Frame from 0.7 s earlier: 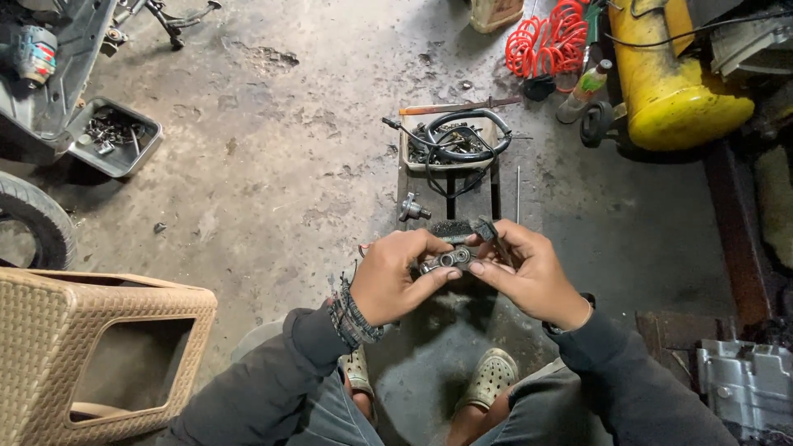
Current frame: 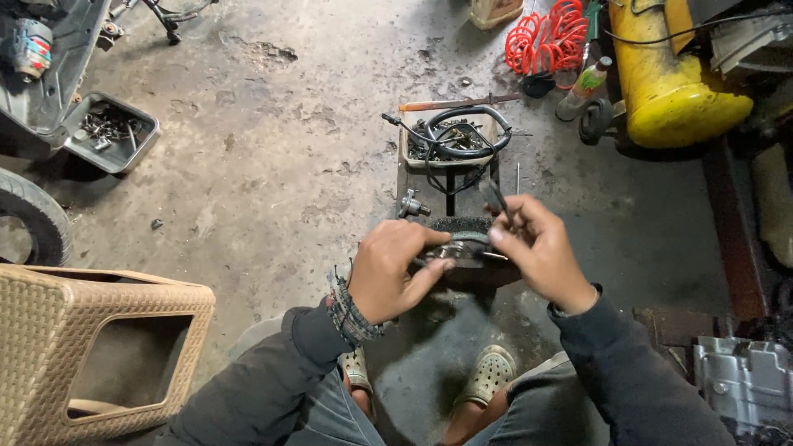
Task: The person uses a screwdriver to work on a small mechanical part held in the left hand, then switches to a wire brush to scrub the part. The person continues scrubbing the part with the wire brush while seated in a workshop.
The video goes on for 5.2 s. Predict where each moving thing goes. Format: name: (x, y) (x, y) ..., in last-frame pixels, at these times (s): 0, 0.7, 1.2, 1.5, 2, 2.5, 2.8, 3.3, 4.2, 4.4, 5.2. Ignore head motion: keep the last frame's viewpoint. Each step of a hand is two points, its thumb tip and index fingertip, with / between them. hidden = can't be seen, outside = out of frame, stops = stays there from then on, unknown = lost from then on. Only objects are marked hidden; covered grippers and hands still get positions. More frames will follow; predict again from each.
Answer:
small metal rocker-like part: (449, 254) (424, 210) (453, 258) (453, 262) (448, 280) (446, 308) (450, 311) (444, 284) (454, 276) (450, 274) (443, 247)
flat silver tool with dark tip: (499, 206) (496, 212) (508, 223) stops
left hand: (449, 261)/(449, 240) (419, 213)/(423, 215) (447, 263)/(448, 265) (450, 265)/(445, 271) (442, 280)/(422, 289) (441, 293)/(423, 316) (440, 308)/(422, 324) (437, 283)/(416, 285) (452, 283)/(422, 290) (443, 277)/(424, 288) (437, 256)/(420, 268)
right hand: (492, 231)/(491, 211) (506, 225)/(513, 199) (460, 264)/(459, 270) (471, 263)/(448, 247) (453, 282)/(467, 288) (446, 296)/(468, 322) (455, 312)/(467, 336) (453, 287)/(476, 292) (459, 280)/(455, 281) (454, 285)/(454, 273) (450, 268)/(451, 242)

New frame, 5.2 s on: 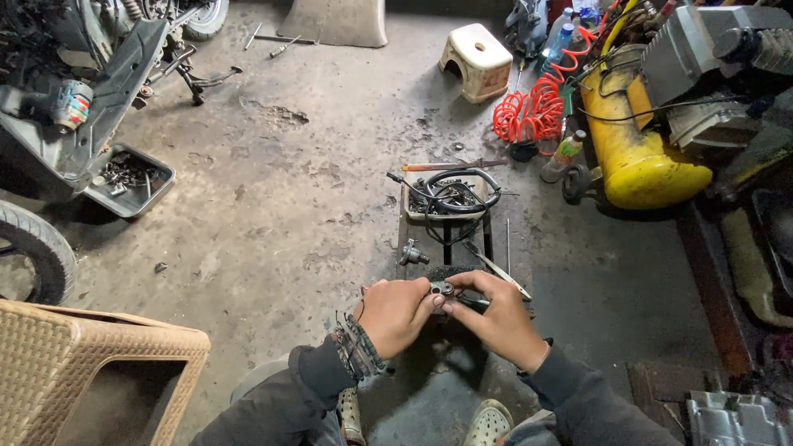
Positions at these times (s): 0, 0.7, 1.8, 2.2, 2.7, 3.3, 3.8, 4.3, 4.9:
small metal rocker-like part: (441, 289) (453, 298) (444, 299) (446, 304) (445, 302) (447, 310) (451, 320) (451, 327) (445, 296)
left hand: (437, 296)/(420, 308) (445, 310)/(431, 317) (434, 311)/(418, 314) (436, 310)/(427, 317) (435, 311)/(420, 312) (434, 315)/(427, 324) (440, 323)/(438, 331) (435, 327)/(441, 338) (437, 303)/(418, 311)
right hand: (447, 308)/(449, 284) (457, 304)/(451, 293) (449, 310)/(449, 295) (450, 314)/(449, 304) (449, 313)/(452, 299) (450, 321)/(450, 310) (450, 334)/(453, 322) (454, 335)/(453, 328) (451, 303)/(464, 300)

